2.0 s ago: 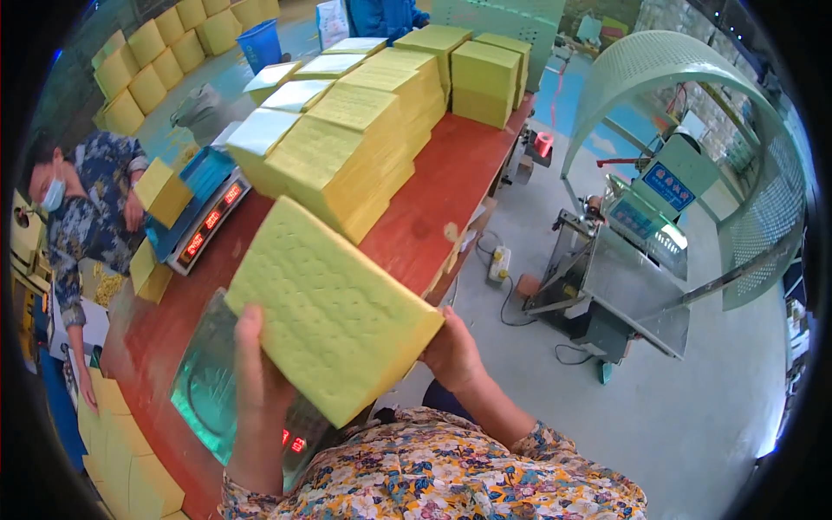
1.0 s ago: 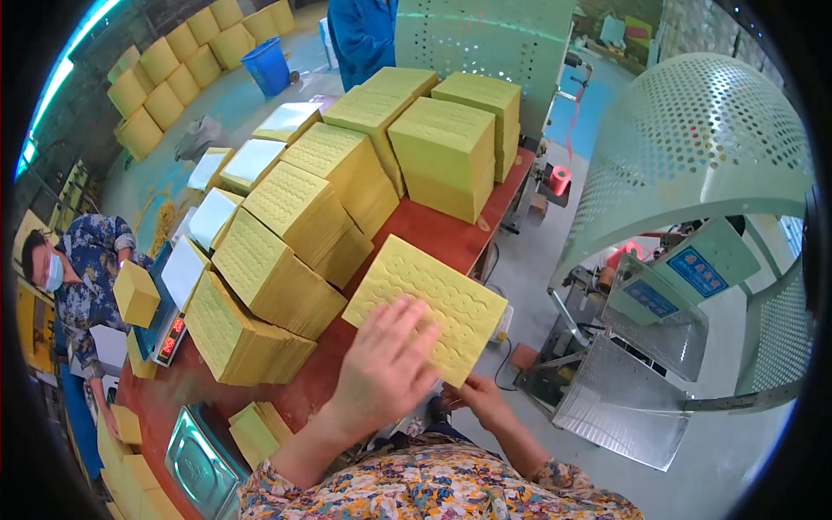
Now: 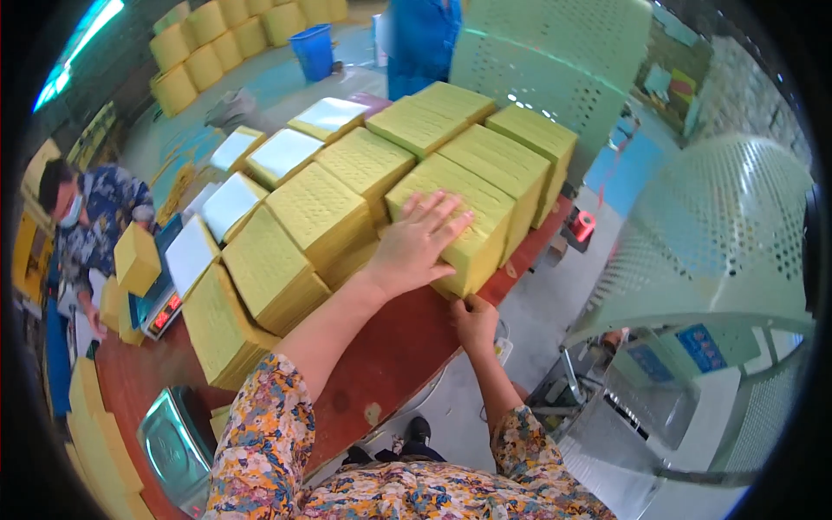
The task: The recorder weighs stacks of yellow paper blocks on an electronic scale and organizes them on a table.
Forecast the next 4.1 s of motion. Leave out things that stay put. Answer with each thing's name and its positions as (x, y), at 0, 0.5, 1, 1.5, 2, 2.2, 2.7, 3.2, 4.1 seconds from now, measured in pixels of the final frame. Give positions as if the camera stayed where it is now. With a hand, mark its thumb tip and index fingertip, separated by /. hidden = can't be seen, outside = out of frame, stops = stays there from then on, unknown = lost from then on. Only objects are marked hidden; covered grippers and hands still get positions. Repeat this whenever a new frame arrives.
tall stack of yellow paper: (452, 227) (429, 254) stops
yellow paper block: hidden hidden (122, 474) (122, 474) (122, 474) (118, 471) (132, 467) (134, 466) outside
left hand: (450, 269)/(469, 216) (340, 396)/(318, 365) outside outside (142, 516)/(131, 510) (128, 485)/(117, 480) (131, 471)/(120, 467) (126, 470)/(118, 465) outside
right hand: (455, 299)/(459, 305) (375, 381)/(370, 372) outside outside (131, 503)/(126, 500) (120, 481)/(116, 475) (118, 457)/(115, 452) (122, 460)/(121, 454) outside

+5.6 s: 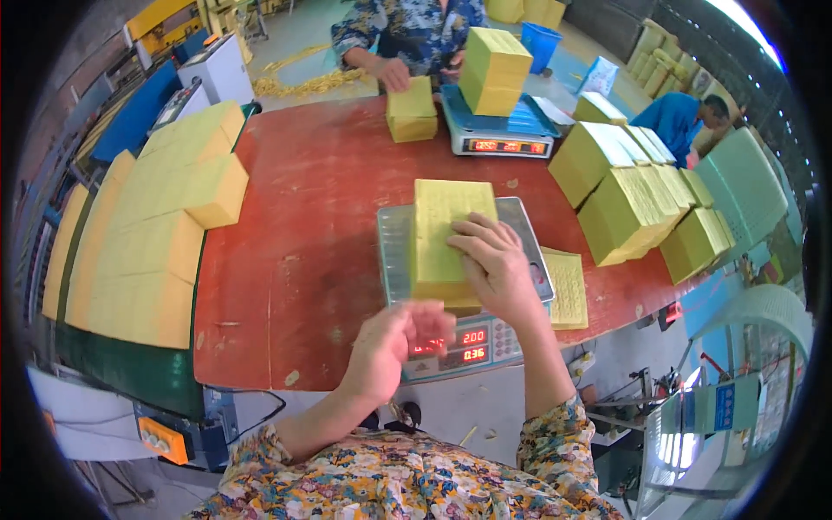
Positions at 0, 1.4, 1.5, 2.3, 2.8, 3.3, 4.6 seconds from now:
yellow paper block: (217, 190) (230, 227) (235, 235) (305, 362) (309, 372) (296, 379) (453, 198)
left hand: (413, 316)/(440, 307) (228, 246)/(220, 238) (231, 256)/(224, 246) (286, 394)/(270, 380) (296, 395)/(298, 373) (260, 401)/(276, 381) (414, 183)/(424, 196)
right hand: (471, 258)/(458, 243) (249, 202)/(258, 188) (256, 212)/(266, 198) (334, 354)/(347, 341) (333, 370)/(348, 355) (353, 377)/(353, 371) (500, 213)/(485, 205)

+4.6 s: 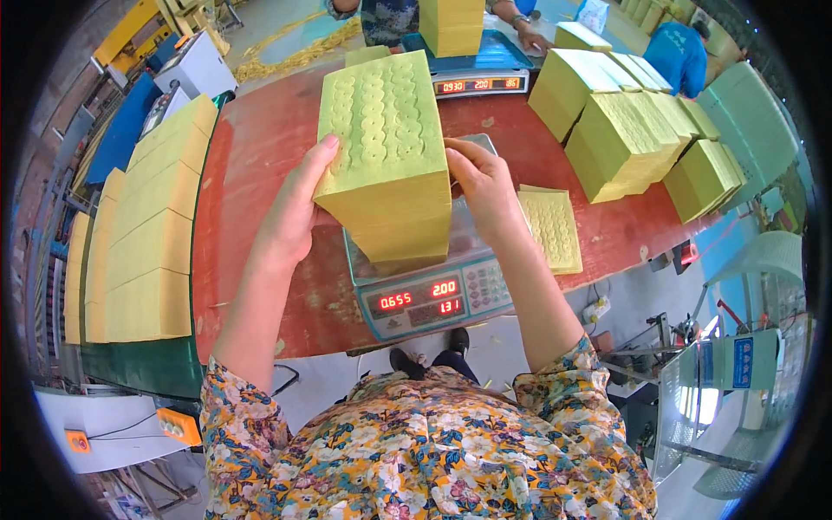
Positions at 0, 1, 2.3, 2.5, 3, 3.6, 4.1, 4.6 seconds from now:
yellow paper block: (400, 240) (412, 214) (419, 208) (419, 208) (419, 208) (419, 208) (401, 223) (444, 266)
yellow paper block: (383, 143) (387, 135) (402, 132) (402, 132) (402, 132) (402, 132) (375, 141) (435, 182)
left hand: (328, 137)/(358, 147) (352, 161)/(361, 146) (280, 398)/(292, 386) (282, 406)/(294, 393) (296, 399)/(308, 388) (329, 279)/(343, 262) (318, 182)/(329, 163) (372, 201)/(400, 186)
right hand: (448, 152)/(436, 146) (442, 113)/(415, 115) (448, 390)/(435, 384) (431, 399)/(418, 392) (434, 394)/(421, 389) (474, 300)/(458, 299) (482, 144)/(464, 130) (493, 196)/(476, 180)

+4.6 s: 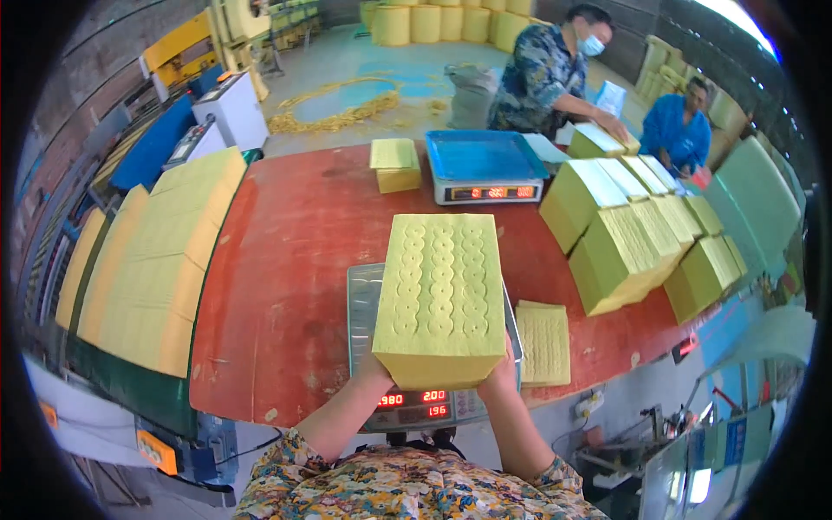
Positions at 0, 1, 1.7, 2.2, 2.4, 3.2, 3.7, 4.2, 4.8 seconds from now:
yellow paper block: (438, 370) (441, 369) (616, 372) (647, 355) (678, 348) (673, 313) (673, 301) stops
yellow paper block: (439, 296) (454, 311) (650, 338) (671, 317) (700, 318) (687, 278) (695, 280) stops
left hand: (379, 304)/(407, 292) (402, 353)/(436, 297) (643, 385)/(671, 348) (672, 358)/(693, 325) (672, 360)/(693, 327) (686, 311)/(699, 279) (682, 326)/(694, 285) (449, 456)/(426, 436) (231, 497)/(215, 490)
right hand: (491, 316)/(478, 297) (475, 374)/(454, 365) (637, 388)/(624, 378) (654, 370)/(644, 362) (637, 390)/(627, 393) (663, 328)/(650, 334) (656, 341)/(643, 336) (465, 452)/(445, 450) (252, 489)/(247, 490)

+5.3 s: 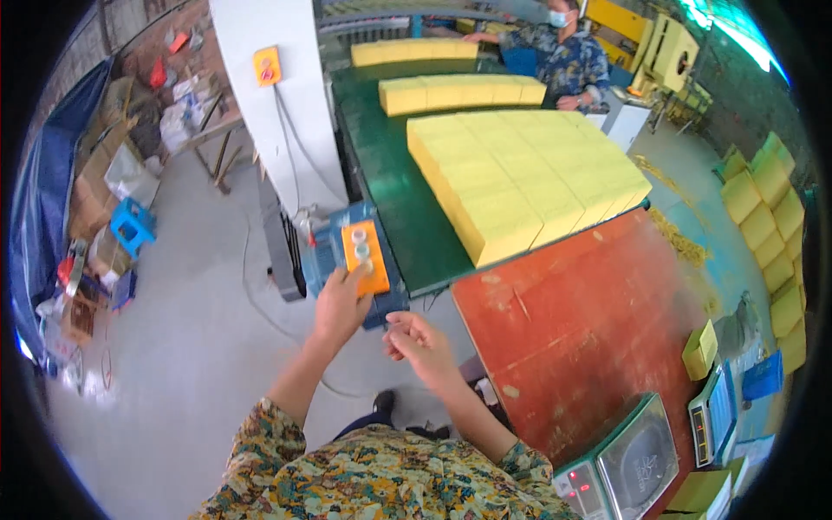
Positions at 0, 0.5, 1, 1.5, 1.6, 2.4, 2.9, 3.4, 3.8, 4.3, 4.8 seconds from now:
yellow paper block: (501, 231) (501, 231) (501, 231) (501, 231) (501, 231) (501, 231) (501, 231) (551, 349) (536, 390) (527, 407) (655, 466)
left hand: (367, 295)/(362, 268) (363, 294)/(367, 272) (360, 290)/(363, 273) (361, 284)/(363, 268) (359, 285)/(362, 268) (350, 280)/(359, 264) (469, 318)/(481, 305) (583, 345)/(594, 332) (562, 391)/(579, 378) (539, 390)/(547, 377) (654, 442)/(660, 445)
right hand: (394, 336)/(389, 322) (372, 292)/(375, 270) (366, 290)/(371, 268) (362, 286)/(369, 268) (362, 286)/(369, 268) (367, 296)/(376, 270) (485, 372)/(504, 349) (543, 419)/(551, 405) (479, 443)/(480, 431) (516, 462)/(525, 441) (646, 506)/(668, 494)

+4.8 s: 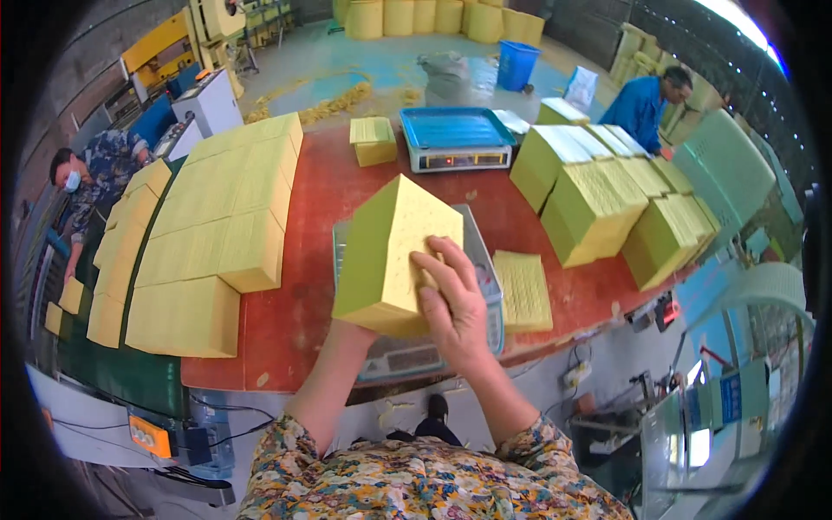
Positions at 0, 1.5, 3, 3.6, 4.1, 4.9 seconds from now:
yellow paper block: (397, 257) (411, 247) stops
yellow paper block: (252, 250) (266, 250) (302, 371) (283, 366) (403, 189) (388, 200)
left hand: (362, 255)/(386, 240) (242, 281)/(230, 269) (273, 396)/(283, 381) (235, 385)/(251, 367) (361, 166)/(378, 175) (348, 177)/(368, 184)
right hand: (423, 292)/(418, 259) (241, 229)/(241, 221) (311, 367)/(336, 359) (326, 354)/(329, 338) (452, 190)/(438, 192) (445, 209)/(433, 213)

